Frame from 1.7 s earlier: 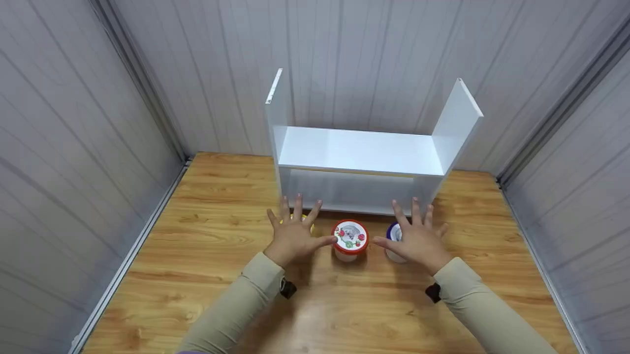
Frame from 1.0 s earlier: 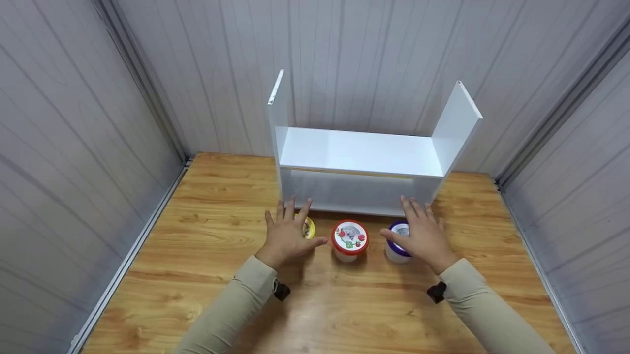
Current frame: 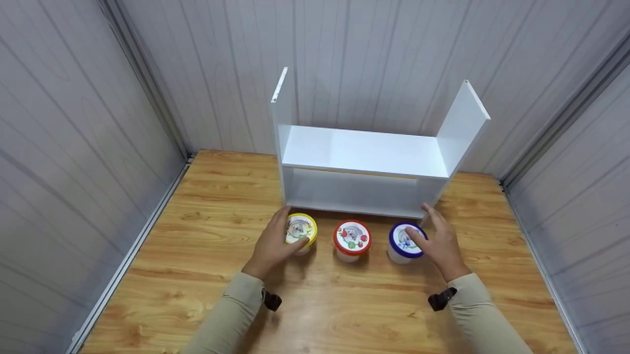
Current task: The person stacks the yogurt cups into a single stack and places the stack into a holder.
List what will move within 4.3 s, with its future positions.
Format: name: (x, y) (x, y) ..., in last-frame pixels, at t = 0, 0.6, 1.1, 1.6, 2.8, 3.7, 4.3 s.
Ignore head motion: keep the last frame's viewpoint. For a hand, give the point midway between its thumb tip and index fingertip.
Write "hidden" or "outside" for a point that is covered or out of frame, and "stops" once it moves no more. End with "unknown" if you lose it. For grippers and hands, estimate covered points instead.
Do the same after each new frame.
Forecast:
left hand: (296, 220) (294, 223) (289, 220) (282, 218) stops
right hand: (412, 215) (413, 224) (412, 230) (413, 235) stops

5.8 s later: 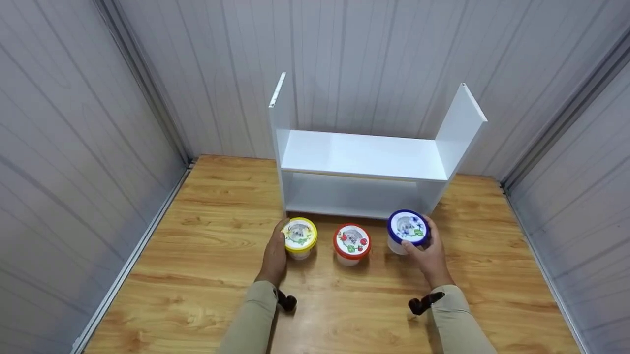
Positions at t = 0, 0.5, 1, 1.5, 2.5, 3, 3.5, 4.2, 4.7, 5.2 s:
yogurt cup with blue lid: (407, 232) (403, 229) (399, 227) (392, 223) (377, 220) (370, 220) (366, 220) (356, 221) (348, 223) (338, 222)
right hand: (410, 227) (407, 223) (403, 220) (396, 217) (380, 213) (374, 213) (369, 213) (358, 214) (349, 216) (341, 215)

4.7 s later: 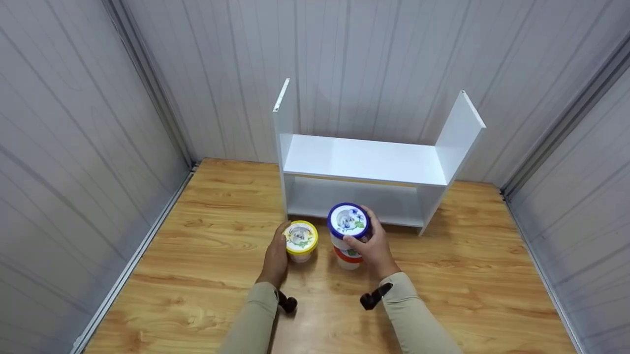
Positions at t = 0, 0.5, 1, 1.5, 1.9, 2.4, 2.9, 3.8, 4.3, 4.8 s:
yogurt cup with blue lid: (348, 226) (339, 225) (331, 224) (323, 223) (318, 224) (311, 225) (306, 227) (300, 225) stops
right hand: (350, 219) (342, 218) (334, 218) (326, 217) (320, 218) (314, 218) (309, 219) (302, 217) (303, 216) (310, 213)

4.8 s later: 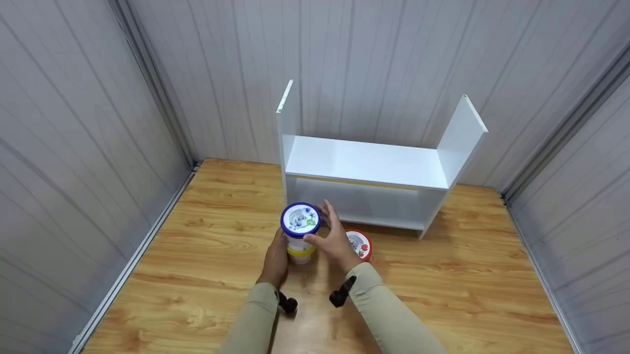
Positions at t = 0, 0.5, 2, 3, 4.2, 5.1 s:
yogurt cup with red lid: (357, 247) (357, 247) (357, 247) (365, 249) (372, 250) (366, 239)
right hand: (311, 215) (334, 214) (360, 243) (354, 245) (356, 241) (357, 230)

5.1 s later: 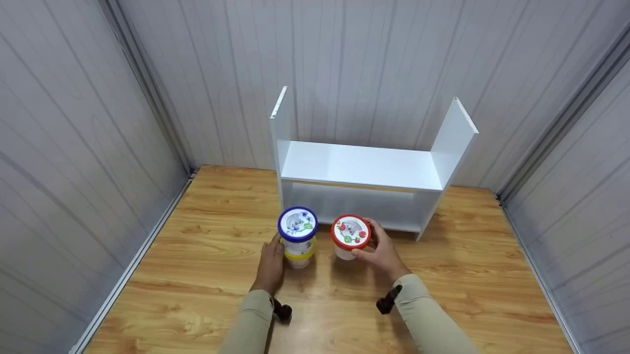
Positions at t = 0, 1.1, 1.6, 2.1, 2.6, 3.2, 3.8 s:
yogurt cup with red lid: (350, 237) (350, 229) (350, 226) (349, 220) (348, 217) (344, 211) (338, 207)
right hand: (354, 233) (354, 224) (353, 220) (352, 215) (353, 211) (350, 204) (344, 200)

